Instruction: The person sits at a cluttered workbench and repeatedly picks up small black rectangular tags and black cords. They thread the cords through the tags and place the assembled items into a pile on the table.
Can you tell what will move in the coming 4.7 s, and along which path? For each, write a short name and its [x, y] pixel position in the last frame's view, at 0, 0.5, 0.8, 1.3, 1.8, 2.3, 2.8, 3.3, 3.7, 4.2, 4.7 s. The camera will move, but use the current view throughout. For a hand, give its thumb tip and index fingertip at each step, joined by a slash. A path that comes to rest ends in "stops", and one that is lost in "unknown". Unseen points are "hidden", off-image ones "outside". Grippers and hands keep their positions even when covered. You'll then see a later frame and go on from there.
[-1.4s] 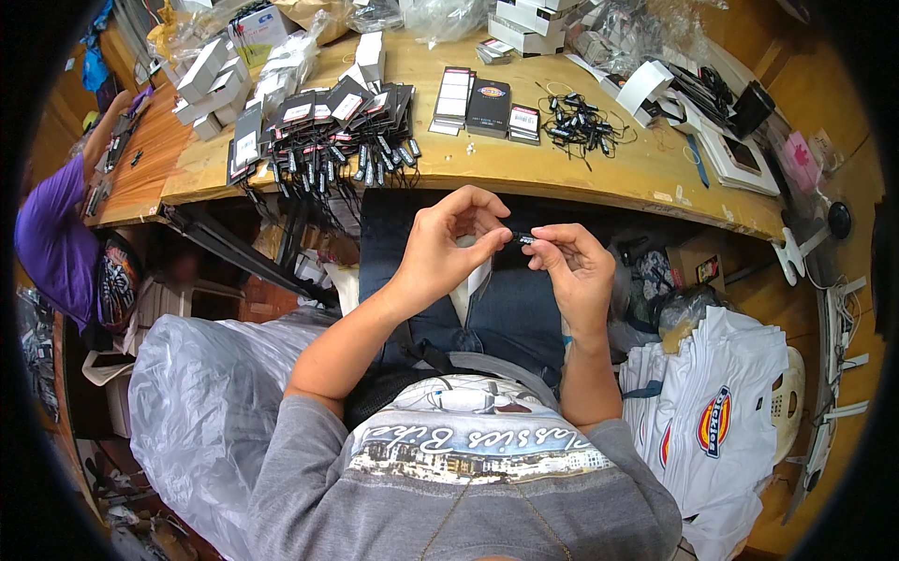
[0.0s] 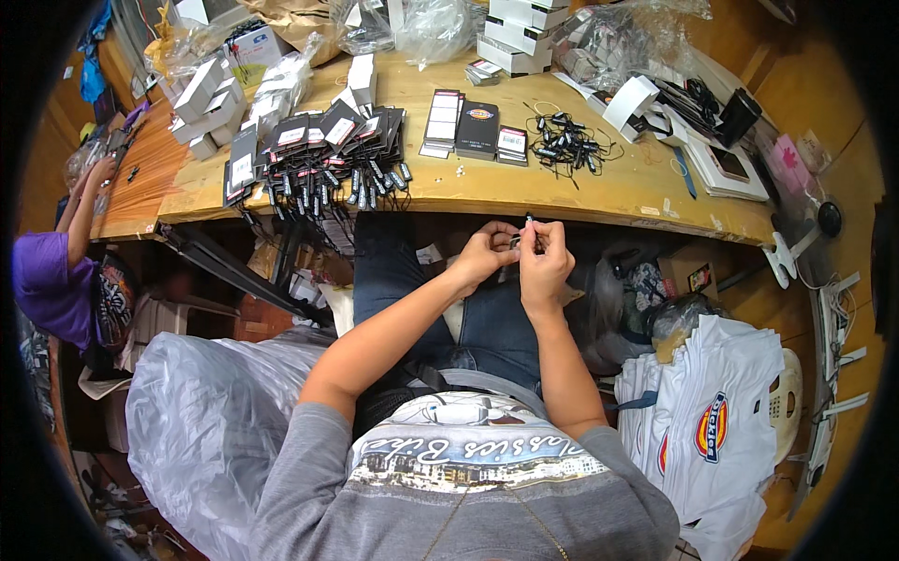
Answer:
tag bundle with black cord: [514, 248] [498, 257] [319, 121] [338, 125] stops
black logo tag: [478, 129] [478, 129] [478, 129] [478, 129] [478, 129] [469, 102] [489, 80] [462, 157] [467, 195] [481, 234] [476, 231]
long white label tag: [442, 119] [442, 119] [442, 119] [442, 119] [442, 119] [426, 99] [423, 107] [453, 217] [455, 251] [465, 283] [452, 269]
small barcode tag: [511, 143] [511, 143] [511, 143] [511, 143] [511, 143] [511, 143] [511, 143] [511, 141] [498, 176] [492, 215] [488, 214]
left hand: [522, 253]/[518, 233] [491, 257]/[494, 235] [306, 108]/[324, 97] [399, 98]/[420, 75] [452, 136]/[448, 93] [447, 75]/[436, 52] [480, 52]/[475, 39] [453, 124]/[452, 118] [463, 164]/[464, 154] [480, 199]/[481, 191] [471, 197]/[475, 192]
right hand: [528, 227]/[535, 229] [533, 225]/[539, 228] [417, 249]/[417, 235] [485, 107]/[489, 97] [493, 130]/[495, 103] [481, 83]/[489, 67] [533, 53]/[540, 35] [518, 145]/[525, 129] [513, 162]/[520, 154] [530, 134]/[538, 143] [568, 68]/[564, 71]

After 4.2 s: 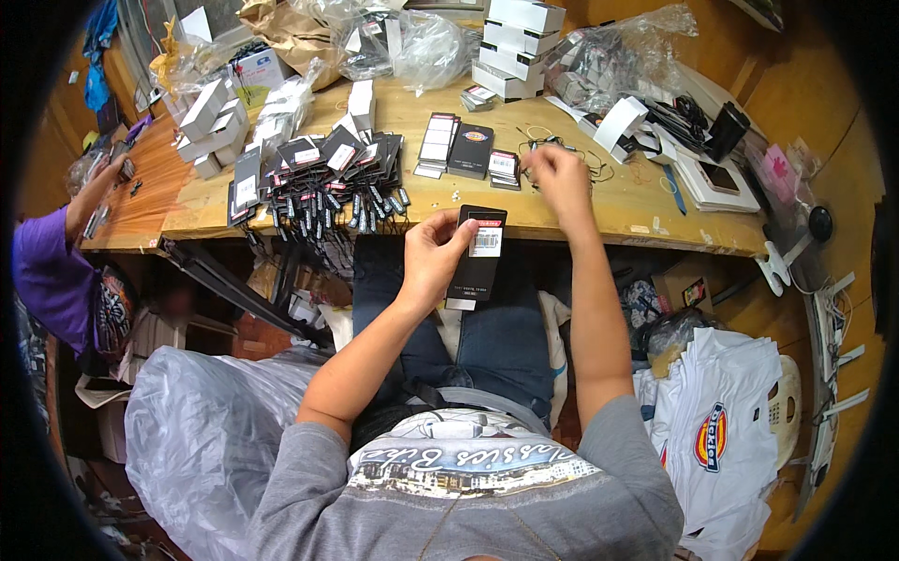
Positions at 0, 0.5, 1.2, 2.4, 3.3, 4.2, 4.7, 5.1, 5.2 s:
black logo tag: [476, 257] [471, 254] [494, 262] [416, 276] [415, 261] [421, 292] [417, 270] [425, 266] [432, 268]
long white label tag: [461, 302] [449, 289] [459, 292] [397, 338] hidden hidden hidden hidden hidden
small barcode tag: [486, 238] [482, 237] [531, 239] [455, 272] [451, 265] [456, 278] [458, 268] [447, 273] [447, 281]
black cord with fastener: hidden [556, 101] [542, 179] [481, 265] [472, 262] [477, 268] [488, 257] [490, 281] [492, 281]
left hand: [475, 223]/[476, 215] [466, 221]/[470, 216] [523, 220]/[522, 208] [457, 256]/[443, 231] [447, 255]/[441, 236] [460, 284]/[463, 265] [446, 265]/[449, 242] [432, 271]/[433, 243] [434, 271]/[436, 243]
right hand: [523, 159]/[530, 168] [559, 93]/[555, 96] [578, 157]/[553, 157] [478, 274]/[480, 269] [467, 265]/[475, 268] [474, 267]/[485, 274] [483, 263]/[492, 266] [463, 268]/[471, 266] [462, 269]/[470, 267]

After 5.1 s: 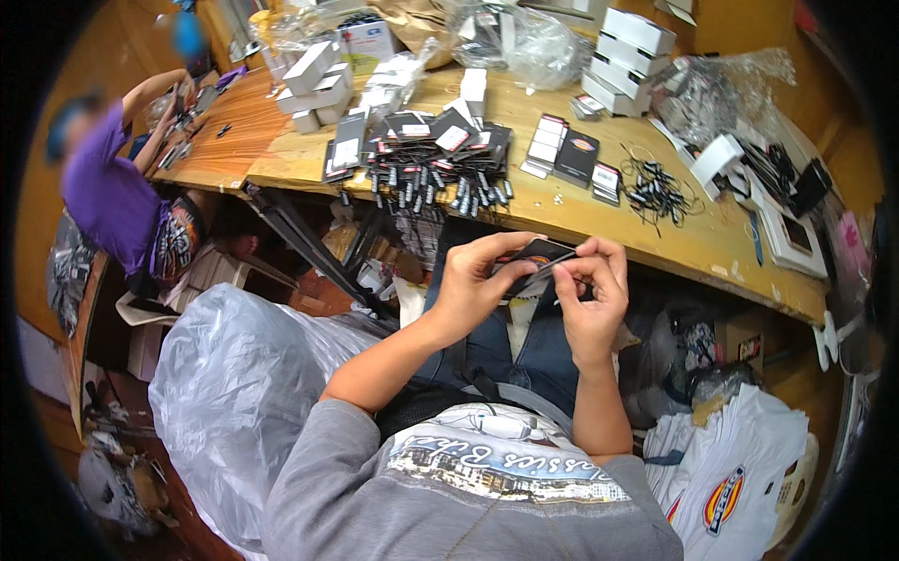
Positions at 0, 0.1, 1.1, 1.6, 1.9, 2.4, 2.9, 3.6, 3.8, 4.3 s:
black logo tag: [530, 259] [534, 263] [535, 275] [539, 282] [530, 293] [520, 295] [517, 310] [531, 318] stops
long white label tag: hidden hidden hidden [524, 291] [514, 302] [493, 291] [494, 320] [522, 321] stops
small barcode tag: [542, 271] [540, 278] [542, 280] [537, 281] [534, 282] [528, 284] hidden hidden hidden hidden
black cord with fastener: [580, 288] [582, 289] [569, 299] [575, 300] [566, 299] [567, 289] [550, 280] [550, 277] [548, 279] [555, 291]
left hand: [526, 267]/[532, 239] [528, 266]/[537, 240] [529, 268]/[534, 261] [532, 278]/[541, 275] [536, 285]/[534, 280] [485, 230]/[479, 232] [524, 273]/[527, 267] [535, 276]/[522, 260] [536, 280]/[523, 264] [548, 286]/[542, 265]
right hand: [557, 270]/[565, 269] [556, 270]/[564, 270] [548, 281]/[562, 281] [553, 288]/[566, 288] [544, 288]/[556, 287] [561, 287]/[560, 283] [565, 280]/[561, 275] [562, 278]/[561, 269] [559, 280]/[558, 272] [564, 289]/[566, 286]

